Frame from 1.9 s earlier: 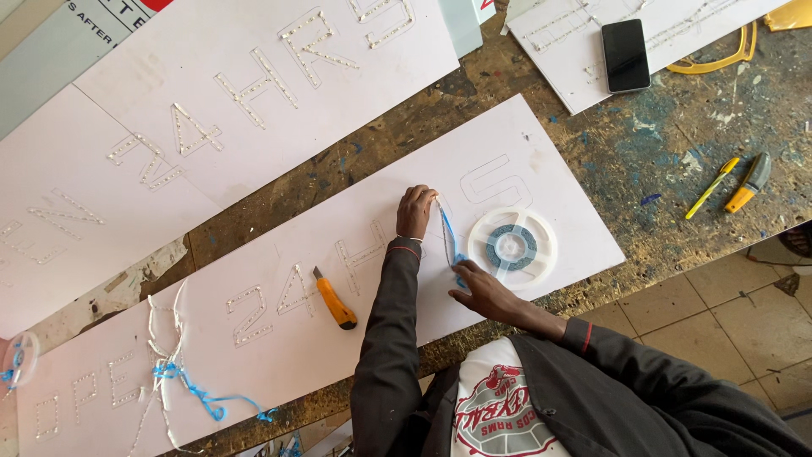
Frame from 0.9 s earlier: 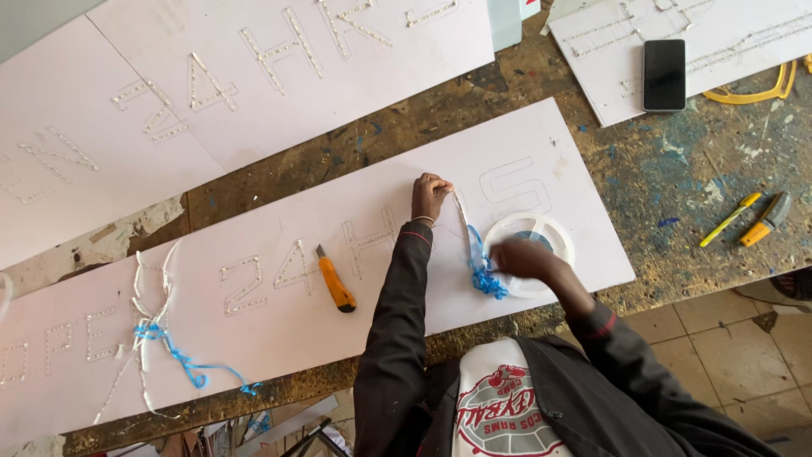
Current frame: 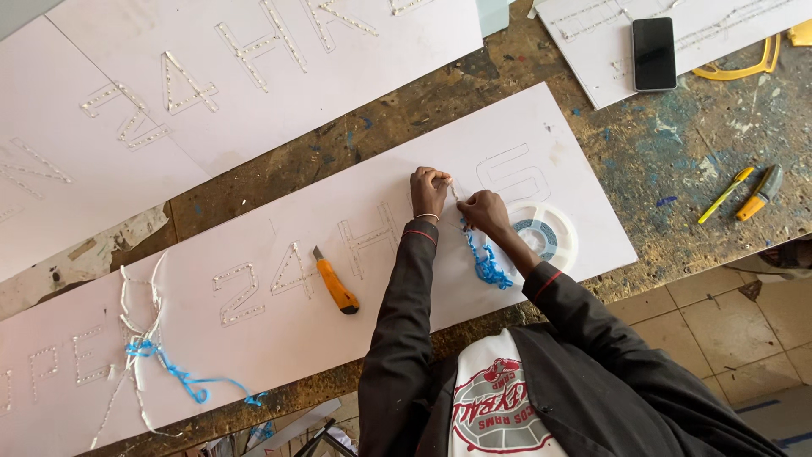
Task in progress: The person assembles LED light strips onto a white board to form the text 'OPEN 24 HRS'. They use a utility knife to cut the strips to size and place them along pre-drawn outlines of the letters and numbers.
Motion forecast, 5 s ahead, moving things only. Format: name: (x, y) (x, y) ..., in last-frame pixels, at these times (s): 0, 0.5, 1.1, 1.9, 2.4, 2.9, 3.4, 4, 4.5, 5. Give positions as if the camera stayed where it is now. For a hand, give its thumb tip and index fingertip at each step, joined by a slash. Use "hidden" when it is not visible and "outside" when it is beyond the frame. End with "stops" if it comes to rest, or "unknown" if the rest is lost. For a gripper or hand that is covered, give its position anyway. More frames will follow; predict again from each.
white LED strip reel: (534, 241) (528, 240) (563, 222) (573, 198) (587, 186) stops
curled blue backing tape: (490, 265) (490, 265) (482, 236) (461, 239) (461, 239) (469, 256) (475, 268) (467, 240) stops
white LED strip: (455, 197) (453, 203) (473, 238) (448, 242) (450, 247) (448, 226) (449, 236) (439, 209) stops
left hand: (452, 179)/(448, 178) (451, 198)/(434, 189) (458, 227)/(460, 227) (423, 219)/(423, 217) (434, 230)/(426, 228) (417, 214)/(422, 220) (446, 214)/(450, 212) (434, 219)/(437, 209) (437, 211)/(438, 208) (426, 217)/(426, 215)
right hand: (452, 202)/(463, 216) (476, 227)/(479, 205) (534, 222)/(533, 202) (601, 219)/(590, 205) (528, 198)/(528, 189) (444, 209)/(443, 225) (485, 317)/(454, 308) (438, 200)/(433, 202) (446, 195)/(438, 202) (446, 199)/(445, 201)

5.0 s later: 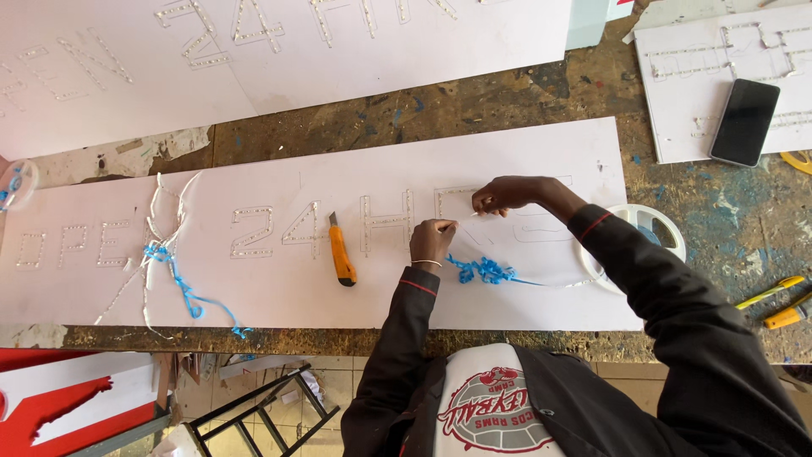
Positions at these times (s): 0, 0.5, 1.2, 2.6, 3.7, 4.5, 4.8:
left hand: (456, 225)/(457, 223) (467, 226)/(471, 221) (464, 229)/(468, 224) (457, 209)/(453, 209) (455, 202)/(451, 205) (457, 207)/(448, 208) (448, 205)/(439, 205)
right hand: (482, 215)/(481, 216) (481, 213)/(477, 219) (478, 214)/(471, 221) (485, 213)/(482, 199) (487, 211)/(487, 207) (500, 239)/(489, 211) (487, 229)/(483, 206)

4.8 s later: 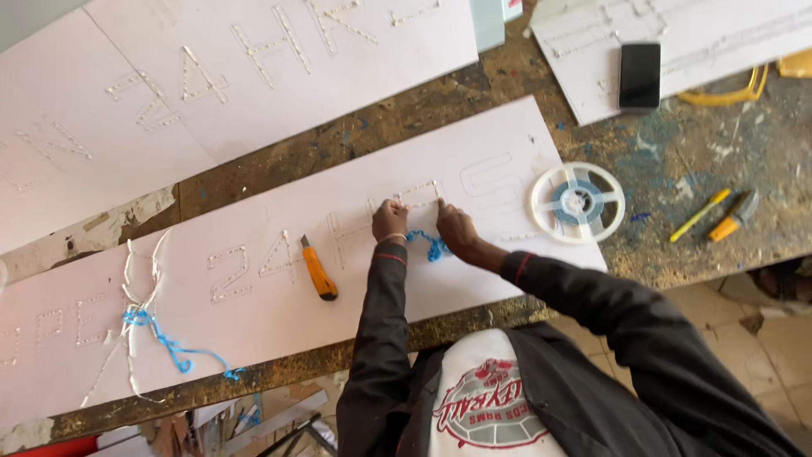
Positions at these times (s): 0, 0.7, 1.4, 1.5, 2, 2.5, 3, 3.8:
left hand: (407, 205)/(399, 207) (424, 222)/(421, 219) (403, 210)/(405, 209) (408, 210)/(411, 201) (417, 204)/(422, 200) (419, 204)/(418, 204) stops
right hand: (449, 219)/(439, 199) (420, 203)/(425, 220) (418, 213)/(422, 212) (418, 214)/(420, 211) (418, 199)/(421, 205) (417, 204)/(420, 208) (435, 213)/(438, 219) (450, 219)/(455, 230)

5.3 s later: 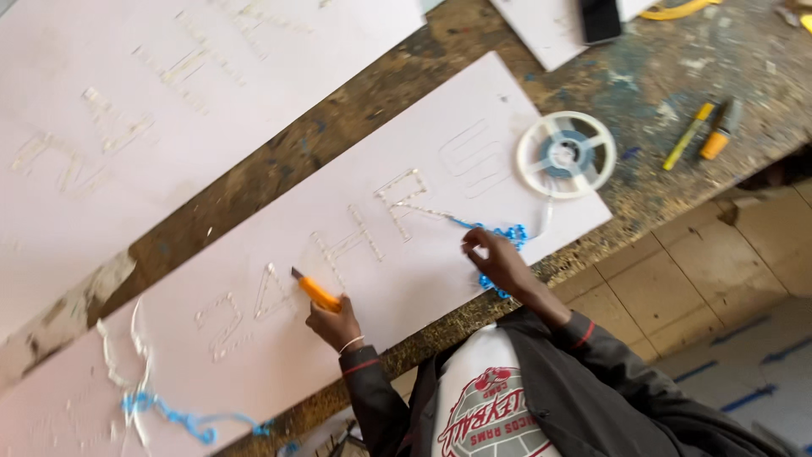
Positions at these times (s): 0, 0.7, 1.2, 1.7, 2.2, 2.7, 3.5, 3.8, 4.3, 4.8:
orange utility knife: (318, 292) (518, 172) (502, 160) (470, 173) (489, 180) (494, 183) (478, 180) (468, 178) stops
curled blue backing tape: (500, 248) (495, 254) (504, 243) (504, 239) (501, 231) (513, 237) stops
white LED strip: (428, 211) (429, 216) (447, 221) (432, 215) stops
left hand: (345, 294)/(313, 294) (450, 224)/(444, 235) (479, 224)/(487, 244) (463, 220)/(458, 225) (460, 221)/(453, 212) (469, 229)/(449, 230) (460, 222)/(455, 227) stops
right hand: (465, 252)/(463, 239) (500, 198)/(499, 188) (499, 175)/(496, 174) (470, 187)/(467, 182) (472, 195)/(487, 196) (475, 197)/(482, 200) (475, 194)/(472, 190) (465, 194)/(469, 186) (464, 195)/(460, 190) (463, 196)/(459, 192)

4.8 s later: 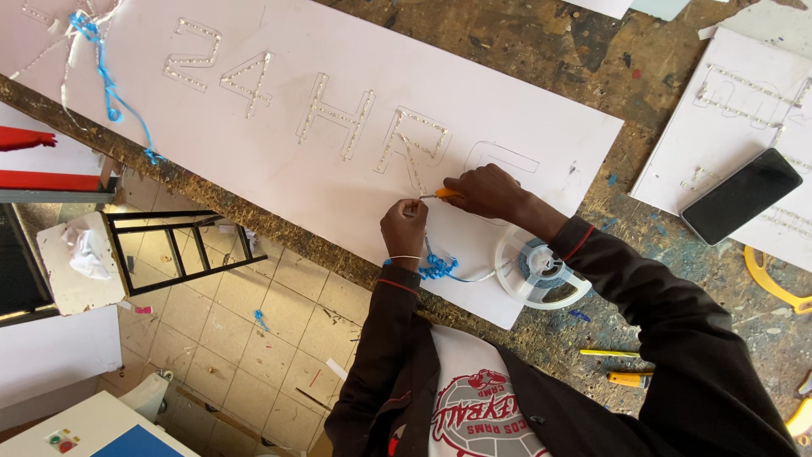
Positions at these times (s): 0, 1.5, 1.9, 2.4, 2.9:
orange utility knife: (459, 192) (461, 193) (461, 192) (469, 194) (597, 203)
curled blue backing tape: (436, 267) (436, 267) (436, 267) (435, 268) (444, 289)
white LED strip: (417, 182) (418, 185) (418, 185) (424, 233) (444, 257)
left hand: (423, 205)/(422, 204) (425, 207)/(421, 207) (423, 207)/(420, 207) (423, 208)/(420, 207) (447, 239)/(439, 230)
right hand: (447, 199)/(452, 191) (446, 198)/(446, 189) (448, 198)/(448, 187) (457, 200)/(456, 186) (493, 227)/(493, 213)

